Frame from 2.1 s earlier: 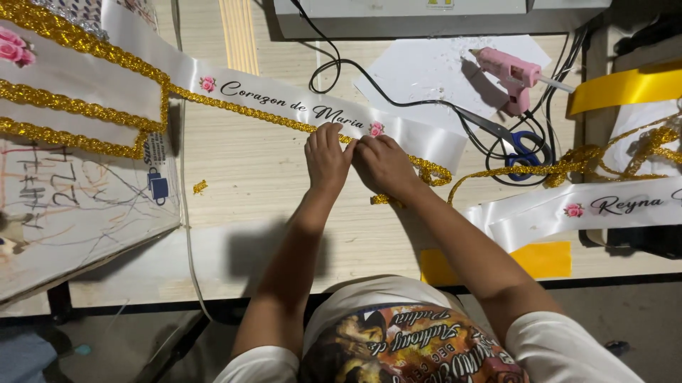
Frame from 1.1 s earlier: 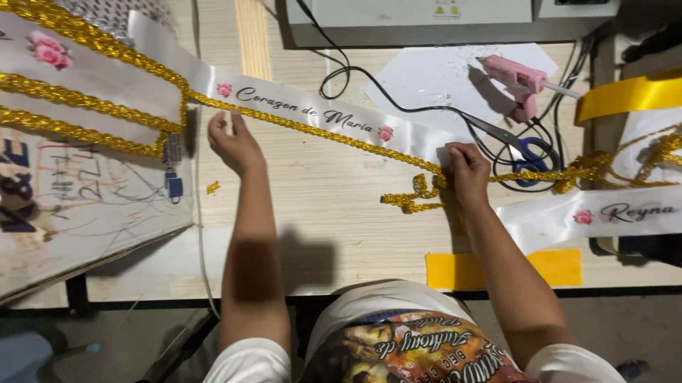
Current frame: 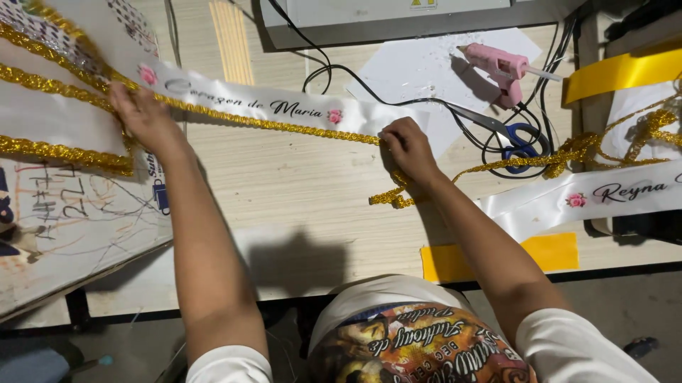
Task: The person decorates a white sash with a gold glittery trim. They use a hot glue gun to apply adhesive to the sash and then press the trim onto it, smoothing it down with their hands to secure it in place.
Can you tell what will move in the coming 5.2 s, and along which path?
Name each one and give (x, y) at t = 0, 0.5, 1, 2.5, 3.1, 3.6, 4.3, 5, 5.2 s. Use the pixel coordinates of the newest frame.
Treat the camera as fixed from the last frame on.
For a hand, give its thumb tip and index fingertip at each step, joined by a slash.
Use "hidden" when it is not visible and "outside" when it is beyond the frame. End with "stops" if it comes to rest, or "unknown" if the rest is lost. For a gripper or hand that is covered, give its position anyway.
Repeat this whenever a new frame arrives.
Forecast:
gold glittery trim: (336, 135) (363, 135) (386, 140) (382, 140) (378, 138) (370, 140) (373, 138) (387, 142) (390, 144)
left hand: (139, 90)/(115, 76) (345, 148)/(347, 135) (379, 152)/(385, 140) (351, 123)/(349, 116) (354, 152)/(358, 136) (358, 156)/(364, 139) (358, 148)/(362, 137) (404, 156)/(403, 144) (401, 144)/(400, 137)
right hand: (387, 136)/(387, 132) (436, 145)/(434, 140) (439, 152)/(443, 147) (444, 158)/(445, 156) (402, 158)/(399, 143) (379, 153)/(378, 141) (394, 146)/(387, 139) (441, 151)/(447, 140) (437, 153)/(441, 144)

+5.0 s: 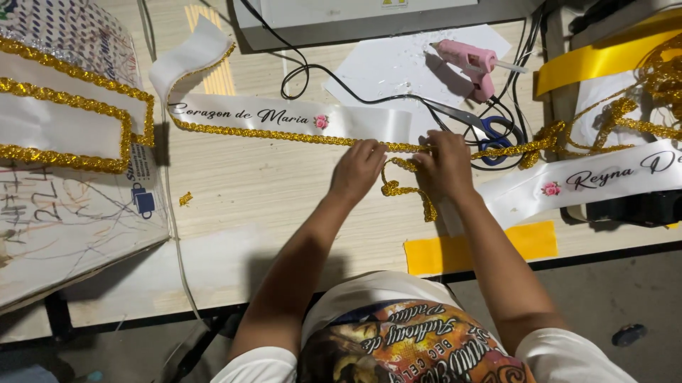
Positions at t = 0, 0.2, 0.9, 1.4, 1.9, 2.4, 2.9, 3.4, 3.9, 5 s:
pink hot glue gun: (469, 62) (469, 62) (469, 62) (469, 62) (469, 62) (469, 62) (470, 49) (486, 57) (400, 126) (404, 127)
left hand: (385, 157)/(384, 145) (382, 146)/(380, 139) (357, 148)/(357, 144) stops
right hand: (421, 151)/(427, 139) (417, 152)/(421, 143) (399, 170)/(400, 155) (376, 151)/(376, 142) (384, 146)/(382, 140) (483, 116)/(488, 102) (464, 67)/(473, 60) (480, 81)/(494, 79) (406, 138)/(413, 132) (409, 138)/(418, 132)

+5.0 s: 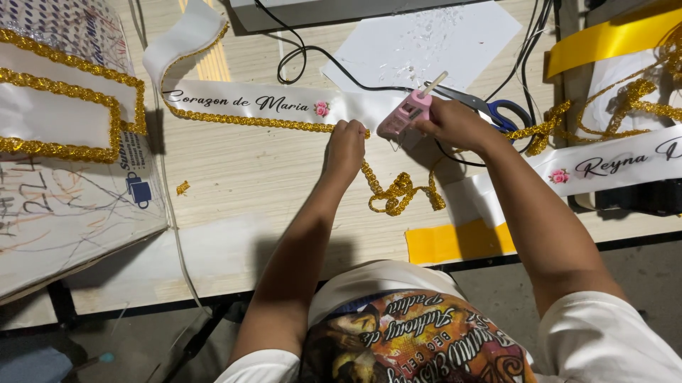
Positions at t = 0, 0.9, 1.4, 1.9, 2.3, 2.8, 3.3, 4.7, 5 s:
pink hot glue gun: (408, 114) (439, 118) (451, 121) (491, 39) (496, 42) stops
right hand: (414, 126)/(423, 118) (444, 130)/(450, 118) (459, 137)/(467, 136) (485, 59)/(491, 53) (417, 143)/(428, 131) (394, 155)/(394, 155) (414, 137)/(417, 142) (416, 137)/(415, 129) (419, 148)/(415, 133)

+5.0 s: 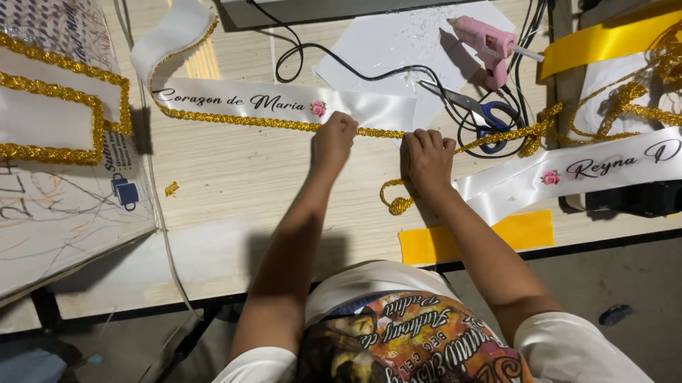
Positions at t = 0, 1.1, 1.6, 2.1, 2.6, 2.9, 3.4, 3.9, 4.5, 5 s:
left hand: (355, 122)/(350, 125) (353, 151)/(356, 139) (371, 157)/(371, 137) (371, 157)/(371, 137) (370, 157)/(372, 137) (370, 155)/(372, 137) (367, 156)/(372, 138) (307, 135)/(304, 129) (294, 148)/(294, 130) (292, 148)/(291, 128)
right hand: (413, 148)/(409, 133) (416, 150)/(410, 133) (421, 147)/(413, 137) (383, 151)/(386, 144) (399, 159)/(397, 142) (405, 162)/(402, 144) stops

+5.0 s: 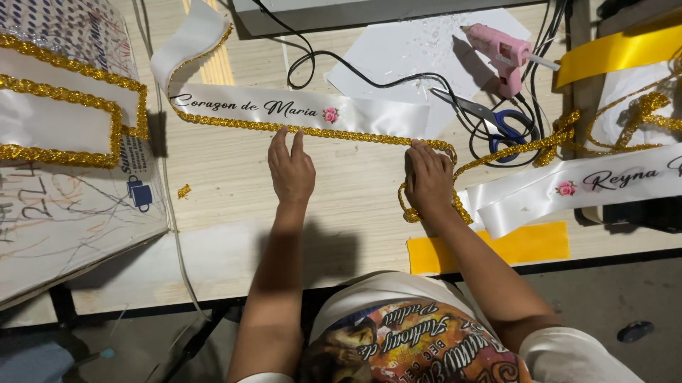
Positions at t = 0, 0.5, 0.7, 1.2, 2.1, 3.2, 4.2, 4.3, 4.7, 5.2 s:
white "Corazon de Maria" sash: (250, 107) (249, 106) (273, 106) (270, 107) (264, 106) (273, 110) (272, 110) (273, 110) (273, 109) (255, 108)
gold glittery trim: (373, 138) (376, 138) (390, 134) (389, 132) (388, 138) (391, 144) (390, 137) (391, 135) (389, 132) (374, 129)
left hand: (299, 151)/(298, 132) (298, 150)/(296, 131) (287, 147)/(280, 133) (391, 152)/(397, 150) (395, 138)/(389, 142) (403, 147)/(397, 149) (393, 141)/(395, 143) (384, 138)/(385, 140) (373, 131)/(373, 134) (351, 124)/(348, 117)
right hand: (413, 166)/(411, 149) (417, 167)/(412, 149) (440, 151)/(432, 140) (422, 157)/(421, 140) (449, 155)/(457, 147) (411, 147)/(410, 153) (417, 140)/(414, 148) (422, 138)/(417, 146) (426, 132)/(419, 137) (425, 133)/(419, 132)

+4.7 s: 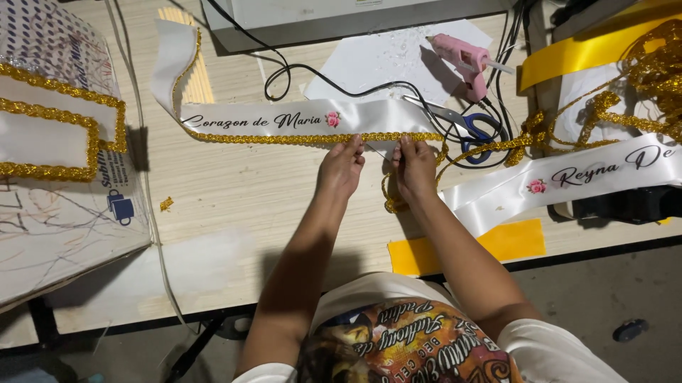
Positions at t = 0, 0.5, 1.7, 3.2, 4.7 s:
white "Corazon de Maria" sash: (257, 120) (239, 120) (246, 122) stops
gold glittery trim: (371, 137) (356, 135) (351, 136) (350, 127) (356, 131)
left hand: (356, 137)/(356, 140) (333, 131)/(331, 125) (334, 131)/(331, 126) (328, 131)/(338, 128) (333, 131)/(351, 132)
right hand: (406, 135)/(400, 141) (404, 137)/(399, 136) (375, 106)/(370, 105) (360, 142)/(359, 135) (382, 130)/(377, 132)

